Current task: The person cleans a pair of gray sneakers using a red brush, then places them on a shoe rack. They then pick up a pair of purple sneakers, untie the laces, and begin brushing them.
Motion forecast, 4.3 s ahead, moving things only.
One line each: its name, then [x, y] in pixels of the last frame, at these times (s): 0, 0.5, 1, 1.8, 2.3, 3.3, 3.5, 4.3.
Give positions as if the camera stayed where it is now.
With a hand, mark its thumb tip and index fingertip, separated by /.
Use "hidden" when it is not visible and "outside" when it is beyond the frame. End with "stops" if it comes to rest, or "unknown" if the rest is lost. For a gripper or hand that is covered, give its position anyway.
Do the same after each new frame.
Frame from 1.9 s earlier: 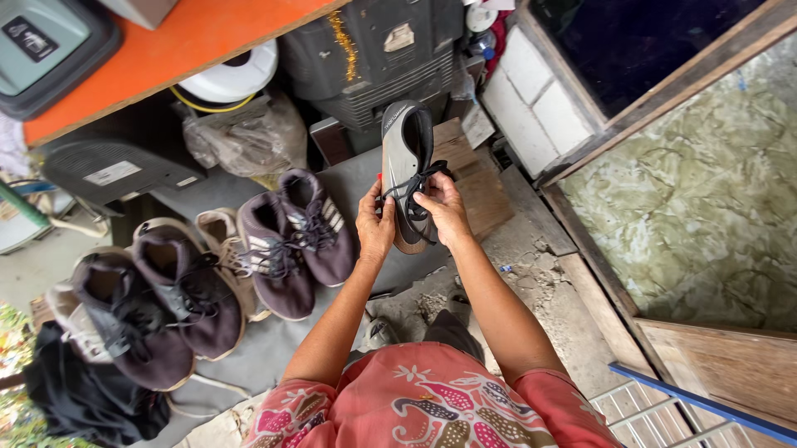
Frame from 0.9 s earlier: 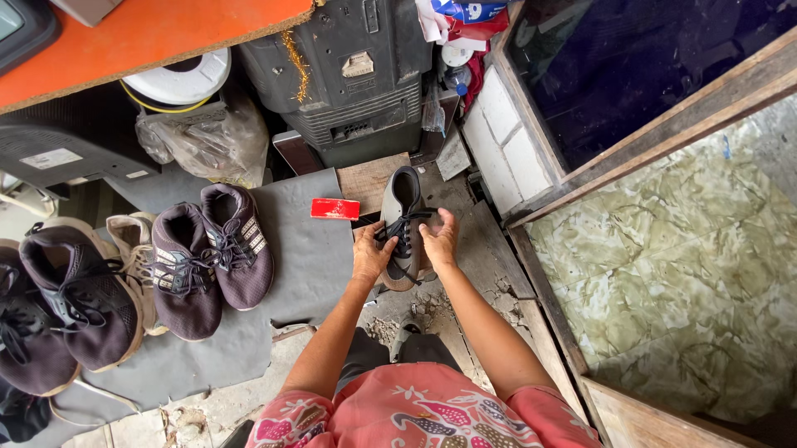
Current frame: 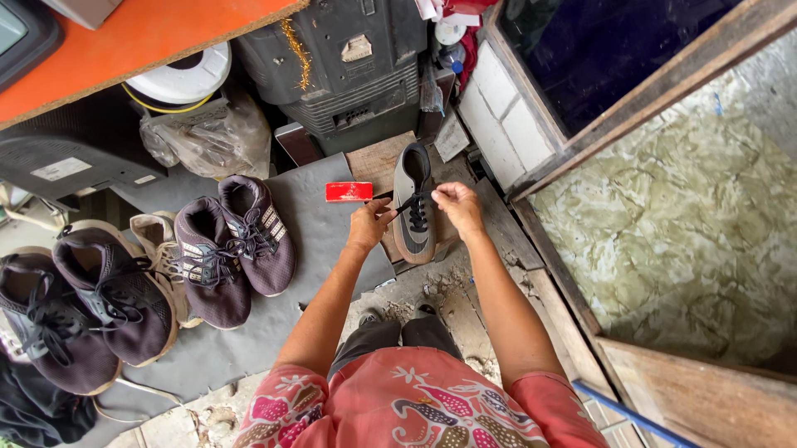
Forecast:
left hand: [394, 213]/[388, 201] [371, 193]/[375, 193] [385, 198]/[380, 188] [409, 200]/[402, 200] [386, 184]/[391, 194] [409, 209]/[403, 202] [411, 204]/[403, 200] [402, 200]/[396, 193]
right hand: [434, 194]/[437, 190] [474, 179]/[477, 173] [443, 195]/[446, 184] [418, 198]/[421, 203] [435, 182]/[436, 189] [417, 208]/[421, 203] [415, 207]/[421, 198] [406, 215]/[415, 195]

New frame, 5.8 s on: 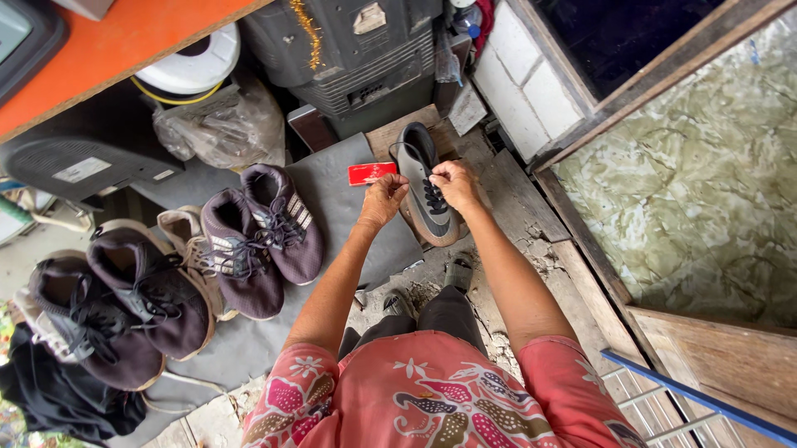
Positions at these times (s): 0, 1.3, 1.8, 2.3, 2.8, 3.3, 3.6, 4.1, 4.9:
gray sneaker with black laces: [425, 185] [425, 190] [426, 187] [427, 190] [426, 189] [434, 187] [441, 188] [442, 190] [434, 189]
left hand: [406, 187]/[405, 182] [411, 177]/[406, 169] [427, 177]/[418, 173] [434, 171]/[424, 175] [416, 165]/[415, 177] [399, 156]/[397, 156] [388, 147]/[386, 144] [400, 165]/[395, 150] [417, 187]/[415, 163]
right hand: [431, 178]/[434, 173] [434, 182]/[435, 178] [436, 183]/[437, 179] [436, 184]/[438, 180] [438, 180]/[442, 171] [450, 167]/[452, 169] [476, 141]/[481, 140] [507, 135]/[522, 114] [440, 176]/[453, 152]

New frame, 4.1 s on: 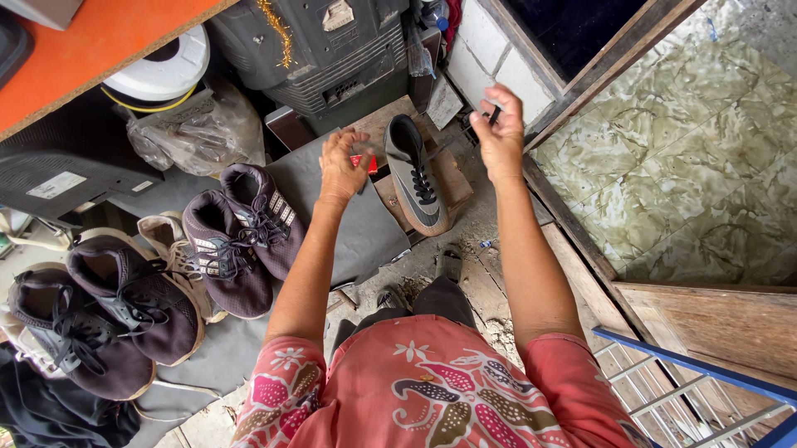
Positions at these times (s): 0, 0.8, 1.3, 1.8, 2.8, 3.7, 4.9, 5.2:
gray sneaker with black laces: [415, 175] [408, 177] [408, 173] [402, 163] [402, 163] [402, 166] [385, 156] [387, 161]
red shoe brush: [362, 163] [362, 163] [362, 163] [336, 151] [331, 166] [429, 163] [419, 126] [422, 131]
left hand: [371, 153]/[365, 138] [392, 176]/[388, 153] [390, 163]/[390, 149] [339, 177]/[325, 163] [335, 180]/[335, 183] [392, 174]/[388, 143] [377, 162]/[366, 147] [376, 168]/[374, 158]
right hand: [472, 117]/[485, 95] [414, 164]/[425, 140] [412, 168]/[420, 145] [367, 162]/[365, 138] [363, 189]/[347, 154] [425, 179]/[444, 166] [411, 153]/[424, 131] [414, 155]/[429, 136]

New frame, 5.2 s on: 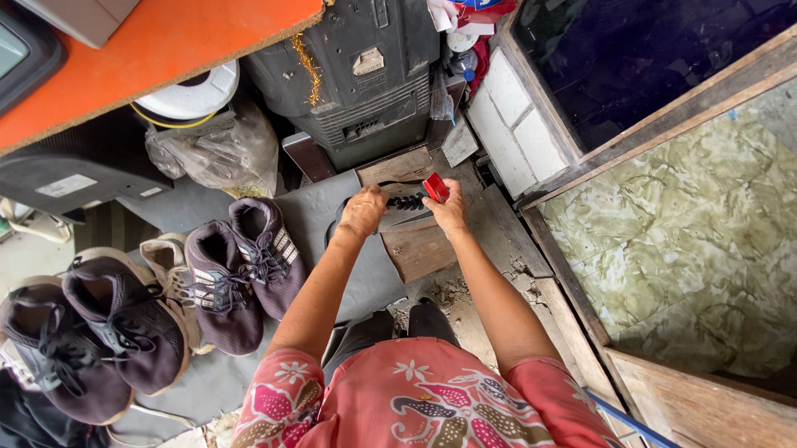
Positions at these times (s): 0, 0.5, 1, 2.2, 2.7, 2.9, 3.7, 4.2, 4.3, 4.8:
gray sneaker with black laces: [397, 207] [400, 202] [392, 204] [386, 212] [364, 215] [366, 214] [379, 203] [375, 207] [379, 202] [370, 210]
red shoe brush: [436, 188] [442, 204] [434, 204] [428, 201] [424, 196] [424, 196] [372, 196] [417, 181] [380, 196] [395, 184]
left hand: [386, 210]/[384, 200] [375, 198]/[386, 189] [371, 197]/[376, 186] [379, 201]/[373, 202] [324, 152]/[317, 158] [317, 163]/[300, 144] [365, 238]/[349, 199] [368, 240]/[348, 197] [369, 241]/[349, 196] [365, 241]/[345, 206]
right hand: [424, 201]/[440, 184] [426, 214]/[446, 202] [419, 213]/[437, 200] [415, 209]/[432, 197] [410, 205]/[427, 193] [409, 205]/[427, 193] [377, 212]/[378, 187] [413, 196]/[415, 172] [385, 211]/[382, 188] [391, 199]/[391, 178]

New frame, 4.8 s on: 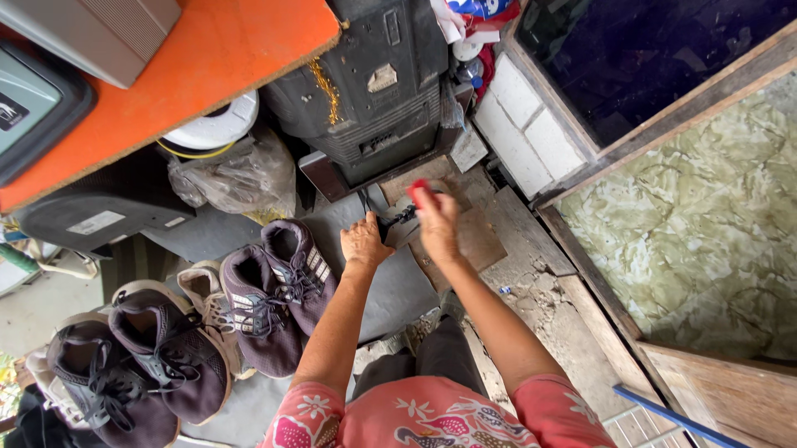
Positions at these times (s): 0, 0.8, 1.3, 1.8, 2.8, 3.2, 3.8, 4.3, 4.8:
gray sneaker with black laces: [398, 224] [411, 218] [410, 223] [416, 224] [415, 224] [429, 223] [421, 218] [423, 203] [421, 203]
red shoe brush: [421, 195] [449, 205] [446, 204] [459, 195] [442, 195] [469, 180] [443, 187] [461, 179] [426, 192]
left hand: [394, 254]/[371, 221] [395, 268]/[382, 214] [403, 264]/[385, 220] [406, 270]/[385, 229] [408, 268]/[391, 227] [406, 266]/[400, 226] [399, 248]/[395, 213] [423, 248]/[391, 218] [407, 219]/[394, 215]
right hand: [418, 211]/[417, 190] [444, 224]/[449, 197] [442, 224]/[445, 195] [453, 212]/[459, 184] [440, 218]/[433, 194] [468, 198]/[457, 171] [453, 217]/[431, 190] [458, 203]/[458, 180] [431, 216]/[421, 196]

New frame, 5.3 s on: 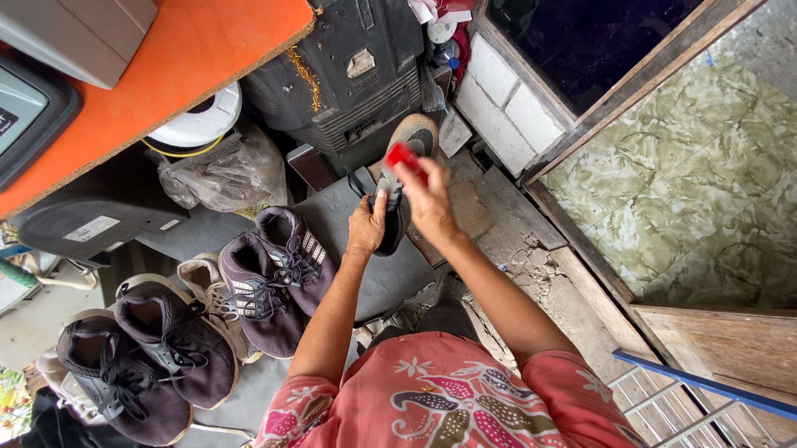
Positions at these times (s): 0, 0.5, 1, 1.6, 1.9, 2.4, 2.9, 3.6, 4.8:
gray sneaker with black laces: [402, 183] [401, 179] [405, 177] [404, 182] [399, 184] [388, 173] [390, 169] [396, 193] [397, 195]
red shoe brush: [406, 164] [397, 166] [406, 162] [423, 161] [432, 146] [426, 143] [401, 159] [415, 136] [426, 188]
left hand: [383, 191]/[375, 196] [380, 192]/[375, 195] [387, 193]/[376, 191] [386, 197]/[377, 194] [383, 197]/[372, 194] [367, 192]/[364, 190] [365, 183]/[365, 187] [371, 199]/[370, 204] [380, 209]/[379, 212]
right hand: [414, 186]/[401, 168] [402, 185]/[398, 163] [406, 182]/[408, 159] [414, 185]/[423, 158] [423, 167]/[428, 142] [419, 159]/[430, 132] [402, 181]/[398, 158] [412, 157]/[410, 131] [425, 208]/[426, 182]

